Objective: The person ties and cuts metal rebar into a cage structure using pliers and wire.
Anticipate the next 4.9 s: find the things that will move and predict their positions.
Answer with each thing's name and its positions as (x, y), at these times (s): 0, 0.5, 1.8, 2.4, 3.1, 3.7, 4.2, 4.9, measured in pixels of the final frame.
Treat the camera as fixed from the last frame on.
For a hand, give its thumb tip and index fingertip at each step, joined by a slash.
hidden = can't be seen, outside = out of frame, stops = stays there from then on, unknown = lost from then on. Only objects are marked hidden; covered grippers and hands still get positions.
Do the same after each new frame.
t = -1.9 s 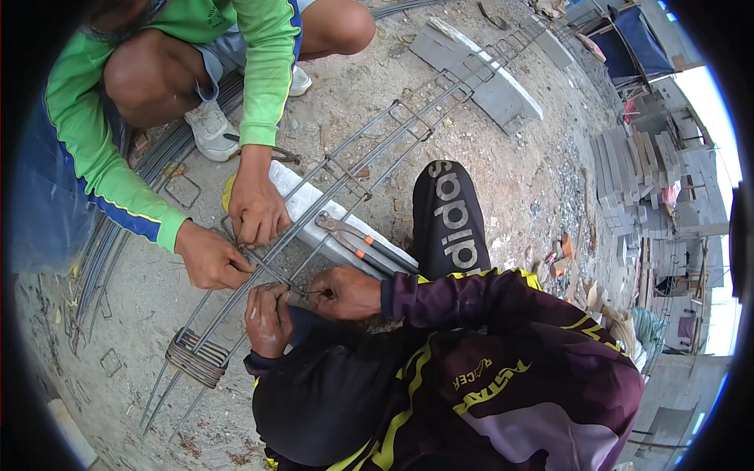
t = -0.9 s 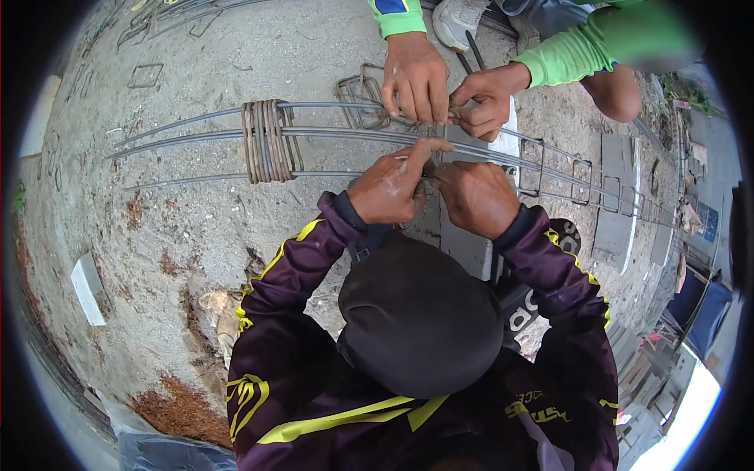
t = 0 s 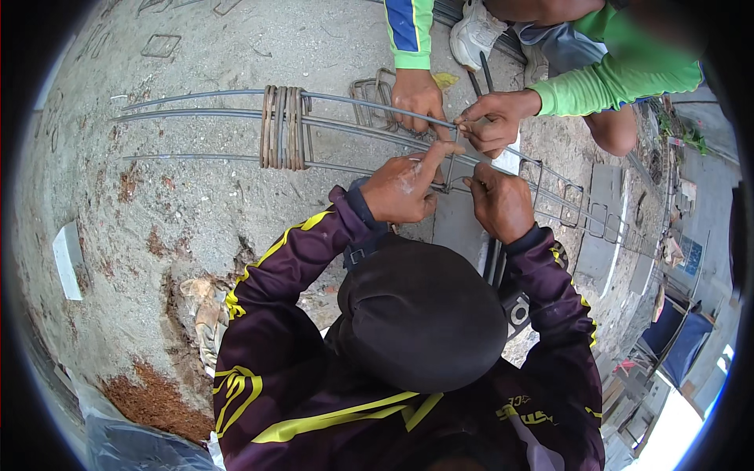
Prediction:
pliers with black and orange handles: (495, 259) (495, 259) (519, 239) (496, 191) (497, 206) (491, 231) (493, 223) (489, 218)
thin tie wire: (459, 183) (456, 205) (467, 204) (460, 239) stops
left hand: (429, 200)/(454, 147) (443, 199)/(429, 182) (445, 196)/(439, 183) (444, 198)/(443, 185) (441, 197)/(444, 183) (433, 196)/(441, 181) (425, 190)/(431, 183) (425, 190)/(428, 183)
right hand: (470, 182)/(476, 181) (463, 226)/(468, 233) (554, 291)/(540, 249) (543, 216)/(521, 167) (547, 219)/(545, 196) (513, 263)/(517, 242) (522, 249)/(519, 228) (516, 241)/(509, 222)

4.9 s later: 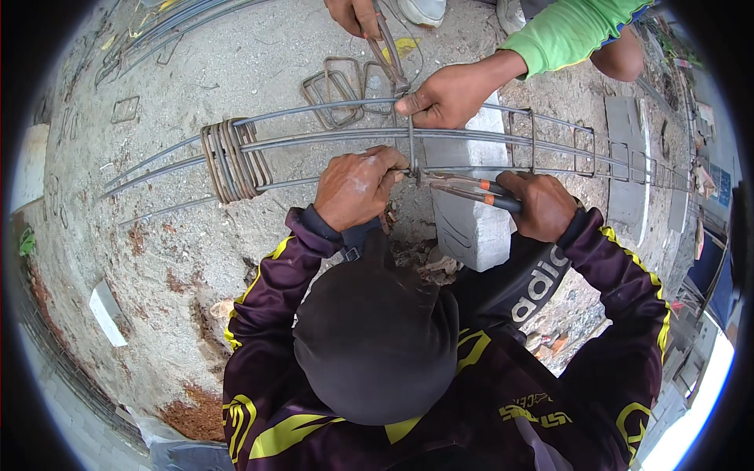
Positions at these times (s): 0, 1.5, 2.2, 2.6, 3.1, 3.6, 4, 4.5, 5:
pliers with black and orange handles: (477, 191) (484, 239) (505, 178) (499, 212) (477, 228) (455, 227) (490, 222) (480, 239) (493, 214)
left hand: (397, 176)/(399, 167) (474, 241)/(507, 215) (534, 230)/(529, 139) (509, 237)/(536, 193) (498, 238)/(509, 223) (490, 261)/(517, 250) (506, 233)/(518, 215) (507, 249)/(535, 237) (523, 225)/(545, 206)
right hand: (518, 208)/(506, 188) (499, 284)/(517, 248) (573, 174)/(557, 148) (536, 240)/(533, 221) (493, 285)/(500, 276) (475, 300)/(487, 305) (514, 279)/(534, 248) (520, 277)/(512, 296) (539, 236)/(549, 225)

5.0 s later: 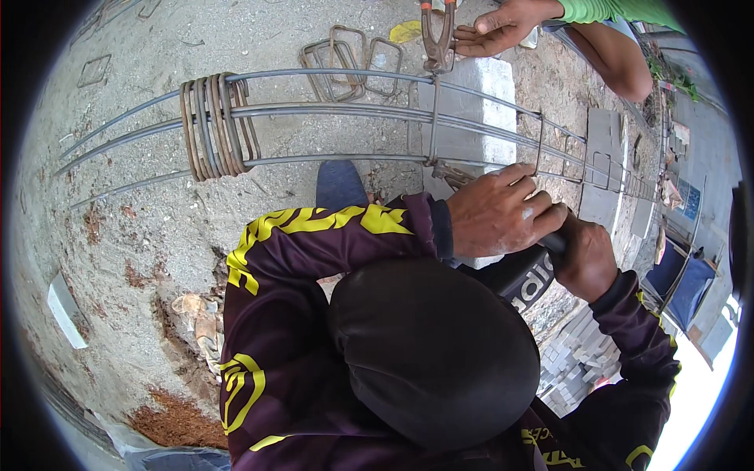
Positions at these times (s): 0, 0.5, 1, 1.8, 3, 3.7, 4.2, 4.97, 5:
pliers with black and orange handles: (507, 214) (505, 223) (456, 244) (504, 202) (512, 200) stops
thin tie wire: hidden hidden (419, 192) (379, 153) (352, 209) (373, 194) (291, 224) (265, 212) (265, 210)
left hand: (530, 227)/(554, 211) (503, 235)/(519, 205) (454, 229)/(461, 162) (384, 160)/(383, 138) (304, 201)/(306, 189) (236, 182)/(244, 154) (239, 167)/(242, 163) (233, 170)/(239, 169) (231, 170)/(237, 169)
right hand: (544, 238)/(554, 229) (518, 286)/(523, 266) (465, 299)/(450, 289) (480, 260)/(489, 226) (375, 222)/(373, 205) (376, 219)/(363, 210) (302, 241)/(298, 237) (269, 226)/(259, 230) (268, 225)/(258, 230)

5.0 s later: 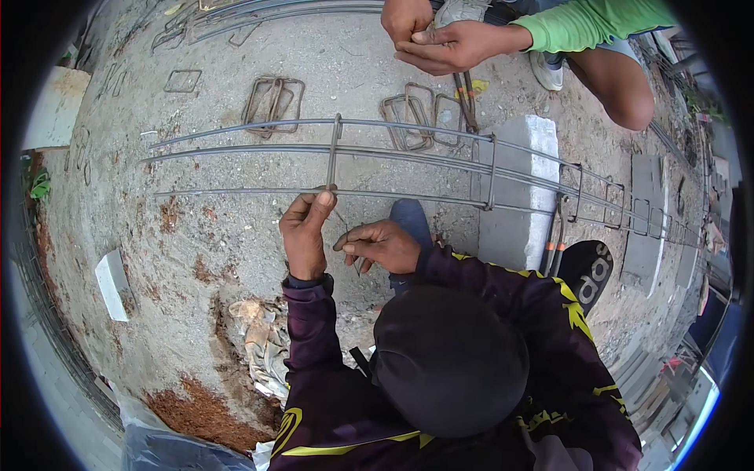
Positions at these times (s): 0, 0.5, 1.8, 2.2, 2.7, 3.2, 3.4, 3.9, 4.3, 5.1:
thin tie wire: (346, 232) (341, 225) (331, 216) (337, 210) (332, 202) (345, 187) (348, 188) (352, 183) (350, 181) (336, 197)
left hand: (325, 193)/(329, 193) (308, 208)/(297, 205) (332, 193)/(322, 187) (329, 193)/(322, 189) (333, 199)/(325, 184) (340, 193)/(329, 190) (340, 196)/(328, 191) (340, 194)/(326, 194) (337, 191)/(327, 191) (333, 195)/(323, 194)
right hand: (348, 245)/(337, 248) (339, 239)/(330, 243) (325, 212)/(319, 218) (344, 231)/(350, 228) (338, 218)/(340, 210) (368, 181)/(365, 168) (380, 189)/(367, 174) (379, 190)/(374, 173) (382, 242)/(375, 225) (334, 198)/(342, 206)

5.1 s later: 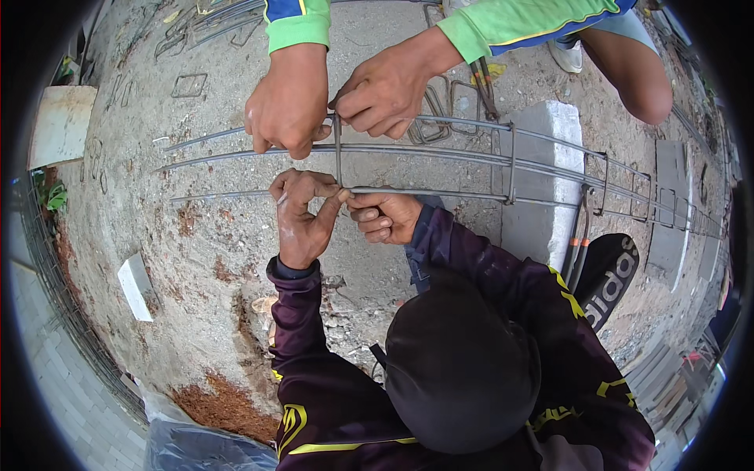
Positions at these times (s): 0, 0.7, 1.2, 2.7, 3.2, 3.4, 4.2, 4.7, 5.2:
pliers with black and orange handles: (580, 238) hidden hidden hidden (543, 211) (490, 129) (382, 158) (423, 134) (419, 188)
thin tie wire: (349, 194) (344, 188) (336, 192) (359, 177) (362, 174) (364, 172) (363, 174) (358, 176) (364, 181)
rectangular rebar stirrup: (338, 151) (344, 156) hidden (350, 145) (354, 141) (351, 140) (347, 142) (344, 144) (356, 144)
left hand: (345, 194)/(334, 193) (363, 195)/(351, 178) (359, 185)/(318, 142) (364, 184)/(361, 172) (362, 176)/(375, 161) (364, 176)/(373, 160) (370, 176)/(377, 167) (366, 183)/(371, 166) (367, 189)/(378, 173)
right hand: (348, 195)/(356, 203) (373, 179)/(371, 174) (349, 178)/(345, 174) (574, 260)/(589, 240) (582, 261)/(563, 239) (556, 145)/(487, 103) (406, 161)/(355, 115) (457, 105)/(413, 94) (447, 236)/(482, 214)

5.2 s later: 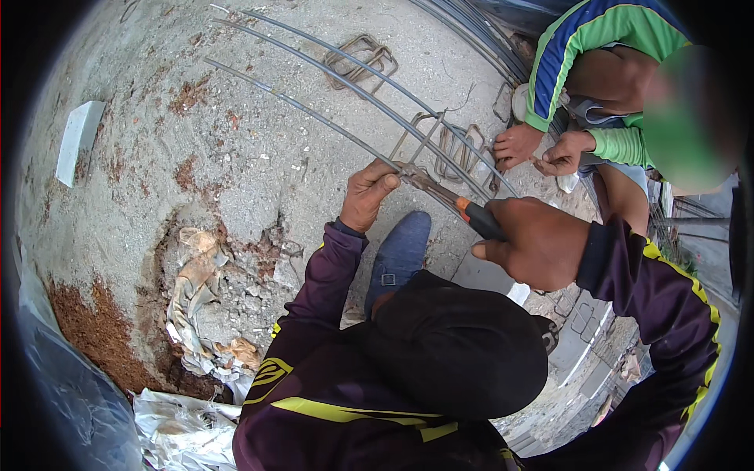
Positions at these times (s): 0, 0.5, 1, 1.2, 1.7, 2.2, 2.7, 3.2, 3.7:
pliers with black and orange handles: (457, 205) (455, 225) (466, 217) (471, 197) (466, 204) (485, 222) hidden hidden hidden
rectangular rebar stirrup: (418, 140) (424, 138) (421, 137) (422, 134) (419, 136) (444, 134) (444, 134) hidden hidden
left hand: (395, 180)/(403, 173) (400, 175)/(409, 162) (395, 175)/(404, 169) (397, 169)/(406, 167) (396, 172)/(399, 173) (483, 228)/(498, 182) (469, 204)/(468, 156) (430, 159)/(426, 107) (424, 170)/(423, 102)
right hand: (481, 250)/(506, 247) (460, 264)/(470, 248) (477, 287)/(482, 265) (508, 260)/(508, 211) (500, 256)/(519, 260) (477, 260)/(508, 280) (493, 193)/(503, 162) (434, 90)/(451, 65) (382, 116)/(392, 86)

